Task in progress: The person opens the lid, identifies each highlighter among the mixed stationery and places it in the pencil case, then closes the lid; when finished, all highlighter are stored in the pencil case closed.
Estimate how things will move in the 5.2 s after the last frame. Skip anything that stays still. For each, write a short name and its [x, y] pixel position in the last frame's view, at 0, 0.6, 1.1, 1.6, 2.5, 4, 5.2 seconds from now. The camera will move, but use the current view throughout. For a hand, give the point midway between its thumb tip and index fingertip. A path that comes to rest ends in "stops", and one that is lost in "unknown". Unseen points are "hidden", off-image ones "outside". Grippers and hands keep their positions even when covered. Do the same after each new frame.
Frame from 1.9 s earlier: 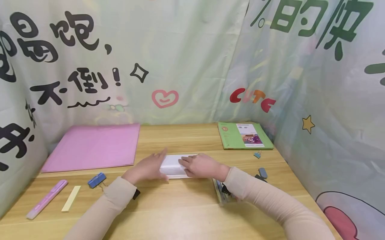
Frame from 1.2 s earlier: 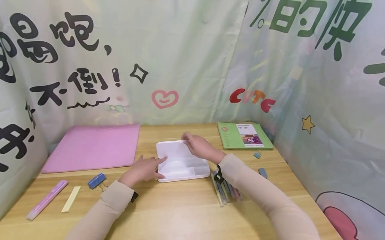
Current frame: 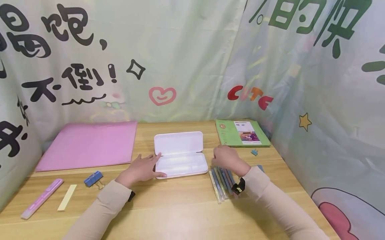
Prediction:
gray highlighter: [227, 181] [227, 181] [219, 170] [191, 154] [177, 163] stops
yellow highlighter: [215, 187] [215, 187] [215, 187] hidden hidden [212, 182] [173, 158]
right hand: [218, 160] [222, 165] [216, 158] [192, 153] [181, 164] [216, 181] [181, 158]

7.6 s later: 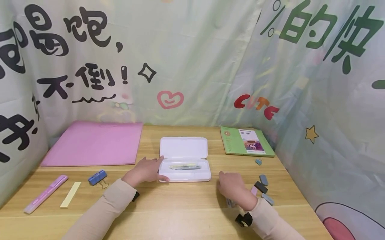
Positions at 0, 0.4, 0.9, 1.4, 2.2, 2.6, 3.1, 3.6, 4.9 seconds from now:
blue highlighter: [226, 192] [224, 187] [211, 167] [181, 164] [181, 166] stops
pale orange highlighter: hidden hidden hidden hidden hidden hidden [229, 193] [228, 189] [182, 163]
right hand: [224, 184] [222, 183] [216, 169] [190, 165] [188, 165] [191, 165] [217, 171] [229, 188] [193, 166]

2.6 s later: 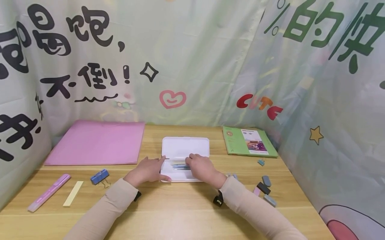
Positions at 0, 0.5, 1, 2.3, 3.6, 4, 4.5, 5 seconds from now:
pale orange highlighter: hidden [231, 194] [230, 190] [184, 163] [187, 167] stops
purple highlighter: hidden hidden hidden hidden hidden [236, 194] [234, 189] [230, 183]
right hand: [193, 165] [219, 172] [231, 189] [194, 166] [199, 165] [221, 170] [235, 187] [231, 181]

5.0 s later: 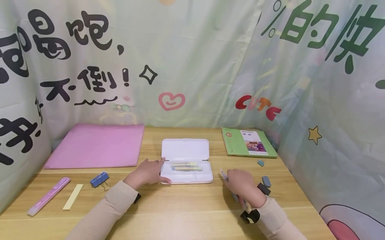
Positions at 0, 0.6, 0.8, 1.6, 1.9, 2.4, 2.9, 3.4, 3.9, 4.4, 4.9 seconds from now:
purple highlighter: [230, 183] [189, 161] [185, 163] stops
pink highlighter: [241, 197] [241, 197] [241, 197] [241, 197] [241, 197] [241, 197] [241, 195] [239, 194] [230, 182] [195, 163] [183, 161]
right hand: [230, 182] [196, 163] [192, 163] [193, 164] [205, 164] [238, 177] [242, 185] [238, 187] [229, 177] [202, 165] [187, 161]

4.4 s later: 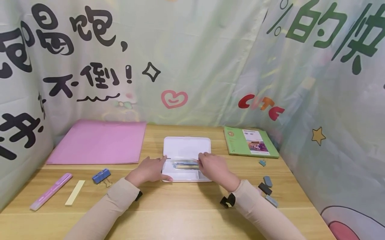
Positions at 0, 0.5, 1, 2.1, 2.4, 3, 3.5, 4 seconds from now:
pink highlighter: [197, 161] [185, 159] [184, 160] [190, 161] [190, 161] [190, 161] [190, 161] hidden
light blue highlighter: hidden hidden hidden [219, 191] [219, 191] [220, 180] [194, 164] [183, 164]
right hand: [204, 163] [189, 159] [189, 159] [225, 174] [225, 190] [225, 184] [201, 167] [189, 165]

